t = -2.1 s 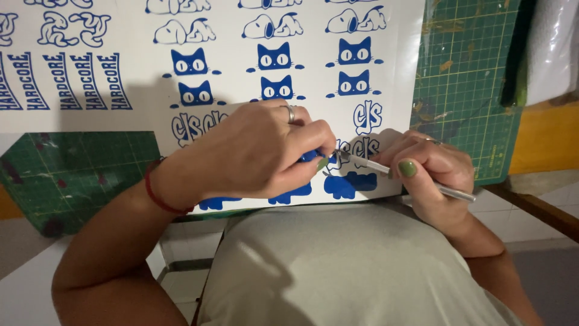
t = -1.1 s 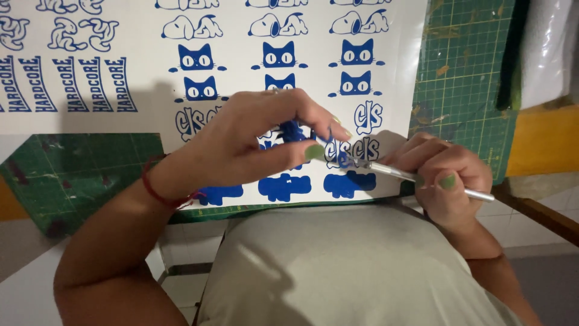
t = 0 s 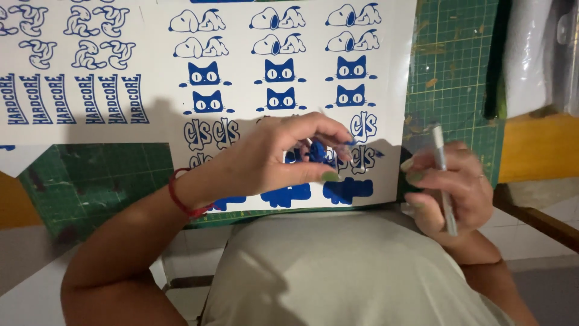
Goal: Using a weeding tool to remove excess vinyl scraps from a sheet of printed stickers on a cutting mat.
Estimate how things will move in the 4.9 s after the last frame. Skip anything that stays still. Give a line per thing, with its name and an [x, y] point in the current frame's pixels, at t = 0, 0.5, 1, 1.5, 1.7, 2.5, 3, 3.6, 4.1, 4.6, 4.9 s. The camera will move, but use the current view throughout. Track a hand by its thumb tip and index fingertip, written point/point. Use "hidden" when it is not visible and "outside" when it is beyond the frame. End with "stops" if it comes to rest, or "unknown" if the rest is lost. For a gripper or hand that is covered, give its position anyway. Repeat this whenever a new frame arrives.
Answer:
silver craft knife: [443, 172] [423, 140] [417, 153] [468, 138] [460, 147] [361, 180] [447, 161] [397, 151] [428, 140] [402, 141] [404, 142]
wad of blue vinyl scraps: [315, 151] [311, 182] [303, 189] [318, 207] [329, 191] [330, 186] [315, 177] [327, 184] [310, 179] [314, 188] [312, 191]
left hand: [331, 175]/[346, 143] [320, 196]/[366, 155] [307, 202]/[366, 158] [330, 234]/[376, 185] [340, 209]/[368, 174] [359, 162]/[357, 146] [336, 190]/[364, 139] [337, 189]/[356, 166] [328, 207]/[371, 148] [323, 203]/[365, 149] [321, 208]/[365, 152]
right hand: [410, 195]/[418, 179] [359, 152]/[383, 144] [379, 143]/[387, 152] [441, 141]/[440, 140] [425, 161]/[423, 146] [348, 185]/[348, 184] [408, 183]/[408, 164] [364, 175]/[370, 160] [376, 152]/[395, 151] [370, 151]/[377, 151] [376, 149]/[381, 156]

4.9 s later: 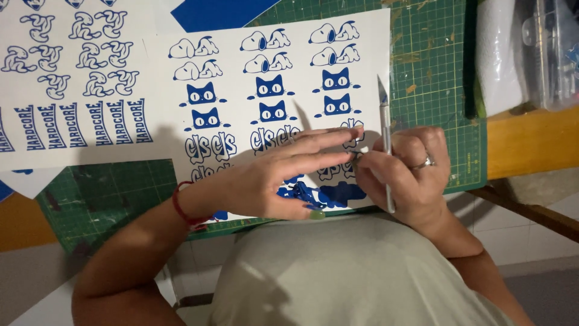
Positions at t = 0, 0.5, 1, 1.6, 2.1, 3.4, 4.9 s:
silver craft knife: [386, 143] [394, 144] [390, 142] [403, 144] [401, 142] [360, 169] [461, 206]
wad of blue vinyl scraps: [304, 194] [303, 210] [310, 219] [319, 205] [324, 198] [323, 174] hidden
left hand: [314, 210]/[350, 155] [316, 230]/[356, 151] [321, 237]/[356, 155] [329, 212]/[358, 159] [327, 200]/[361, 153] [337, 184]/[337, 136] [320, 183]/[340, 177]
right hand: [361, 152]/[367, 158] [361, 148]/[368, 148] [372, 146]/[371, 151] [394, 142]/[382, 149] [365, 155]/[377, 149] [351, 171]/[341, 173] [472, 207]/[438, 211]

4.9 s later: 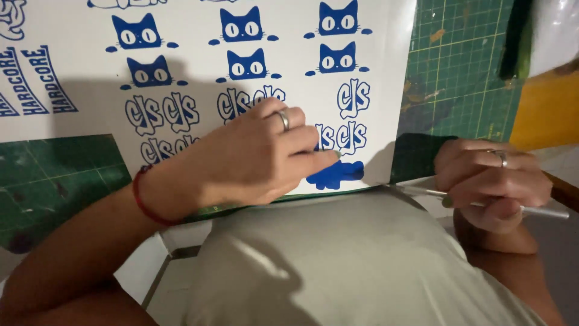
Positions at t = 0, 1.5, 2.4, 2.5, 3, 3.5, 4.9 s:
silver craft knife: [484, 202] [384, 177] [380, 163] [383, 164] [391, 159] [387, 159] [380, 159]
left hand: [309, 161]/[333, 153] [257, 138]/[259, 140] [263, 150]/[271, 138] [261, 149]/[272, 136] [259, 150]/[271, 136] [262, 153]/[276, 137] [259, 136]/[267, 126]
right hand: [505, 210]/[450, 201] [388, 160]/[372, 173] [411, 172]/[366, 156] [402, 151]/[373, 159] [394, 131]/[389, 156] [386, 134]/[382, 157] [380, 139]/[376, 156]

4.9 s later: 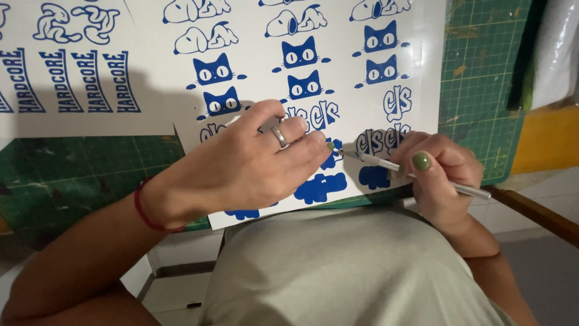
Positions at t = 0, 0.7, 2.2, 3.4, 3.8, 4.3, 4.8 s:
left hand: [312, 147]/[320, 139] [312, 158]/[334, 136] [305, 161]/[339, 135] [308, 165]/[331, 147] [307, 167]/[329, 149] [306, 165]/[334, 149] [307, 167]/[339, 148]
right hand: [418, 155]/[408, 171] [426, 156]/[414, 171] [433, 169]/[416, 172] [411, 157]/[406, 176] [403, 158]/[399, 174] [412, 159]/[404, 172] [423, 163]/[410, 172]

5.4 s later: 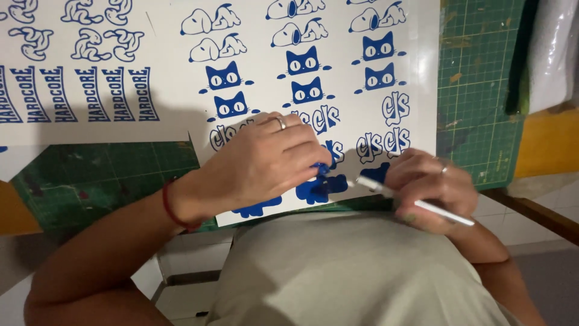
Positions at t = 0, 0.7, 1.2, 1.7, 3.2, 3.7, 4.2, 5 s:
silver craft knife: [407, 200] [401, 172] [402, 172] [404, 171] [409, 176] [400, 174] stops
wad of blue vinyl scraps: [320, 169] [315, 160] hidden hidden [310, 162] [285, 149] hidden hidden
left hand: [323, 168]/[328, 159] [314, 153]/[318, 144] [312, 147]/[327, 134] [313, 152]/[330, 139] [317, 160]/[319, 158] [301, 157]/[306, 143] [303, 151]/[317, 152] [303, 158]/[327, 146]
right hand: [396, 209]/[398, 200] [404, 159]/[396, 172] [401, 159]/[392, 170] [406, 159]/[395, 171] [411, 161]/[402, 176] [401, 163]/[392, 174] [397, 163]/[389, 170] [396, 164]/[388, 172]

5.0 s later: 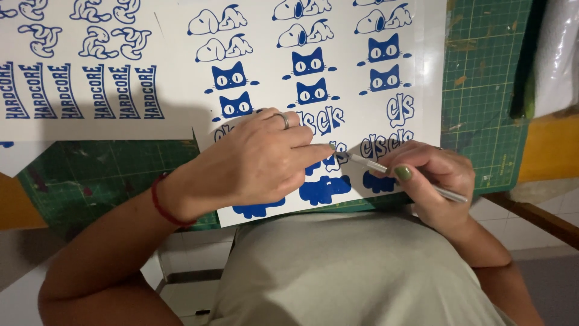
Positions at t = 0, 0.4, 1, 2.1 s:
wad of blue vinyl scraps: hidden hidden [282, 177] [287, 139]
left hand: [306, 159]/[330, 147] [306, 160]/[323, 153] [293, 168]/[329, 174] [295, 142]/[303, 135]
right hand: [398, 166]/[391, 173] [395, 168]/[389, 173] [412, 174]/[403, 179] [402, 166]/[394, 178]

